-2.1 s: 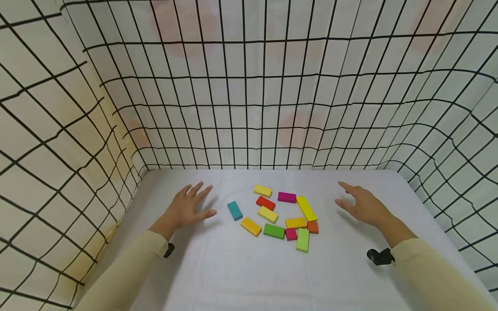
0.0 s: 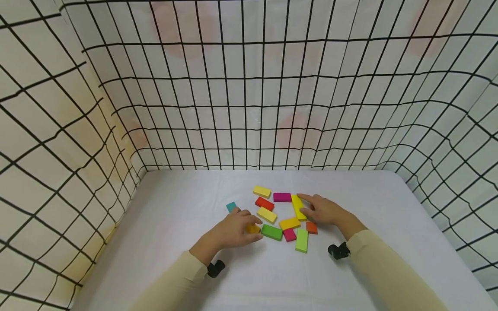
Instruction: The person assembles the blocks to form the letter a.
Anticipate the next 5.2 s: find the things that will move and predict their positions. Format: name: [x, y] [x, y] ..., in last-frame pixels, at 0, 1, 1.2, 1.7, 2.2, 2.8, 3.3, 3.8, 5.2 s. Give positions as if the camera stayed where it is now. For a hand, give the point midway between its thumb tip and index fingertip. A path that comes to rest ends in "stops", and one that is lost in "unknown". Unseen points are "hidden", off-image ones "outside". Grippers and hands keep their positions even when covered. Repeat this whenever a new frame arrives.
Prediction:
small pink square block: [289, 235] [290, 235] [290, 235] [289, 235] [293, 228] [302, 224] [298, 223] [297, 220] [296, 219]
left hand: [265, 231] [289, 238] [289, 237] [289, 237] [293, 230] [302, 224] [297, 223] stops

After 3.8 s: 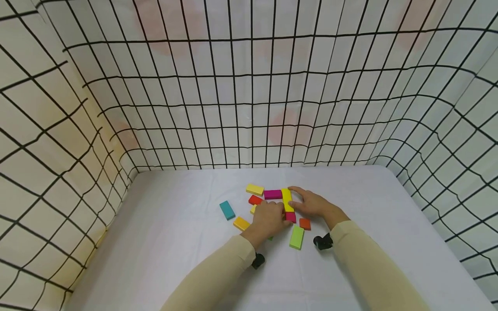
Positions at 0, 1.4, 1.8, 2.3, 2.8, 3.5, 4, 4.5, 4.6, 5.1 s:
left hand: [290, 220] [290, 221] [290, 221] [288, 221] [280, 217] [273, 204] [272, 195] [273, 191] stops

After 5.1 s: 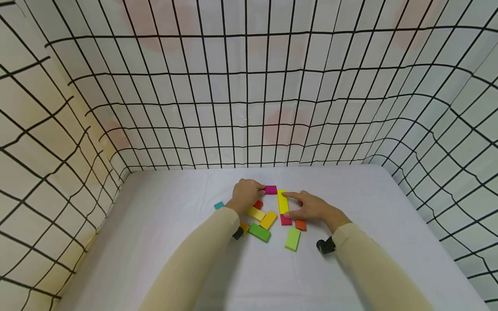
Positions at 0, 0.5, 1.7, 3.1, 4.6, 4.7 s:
left hand: [268, 191] [268, 191] [269, 187] [247, 186] stops

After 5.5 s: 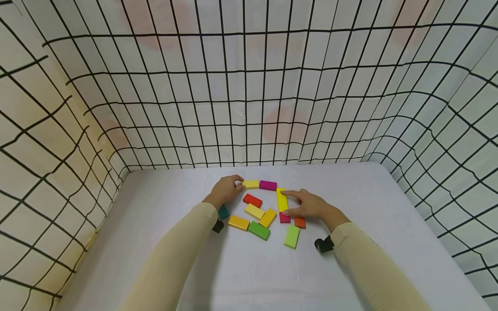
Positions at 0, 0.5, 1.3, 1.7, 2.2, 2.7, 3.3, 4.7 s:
left hand: [248, 185] [248, 185] [251, 186] [266, 206] [273, 219] stops

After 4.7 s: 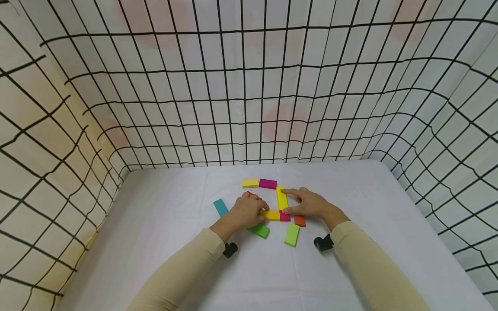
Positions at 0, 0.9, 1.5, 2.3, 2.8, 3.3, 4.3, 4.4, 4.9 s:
left hand: [272, 216] [254, 205] [249, 210] [250, 214] [250, 215] [251, 215] [278, 225] [286, 231] [297, 235]

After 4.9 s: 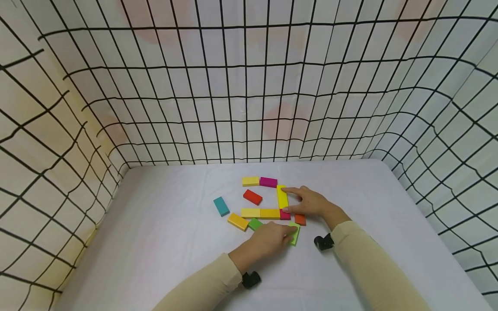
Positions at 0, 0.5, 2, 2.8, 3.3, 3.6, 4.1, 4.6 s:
left hand: [298, 235] [293, 235] [292, 229] [269, 211] [253, 210] [252, 211] [253, 211] [248, 208]

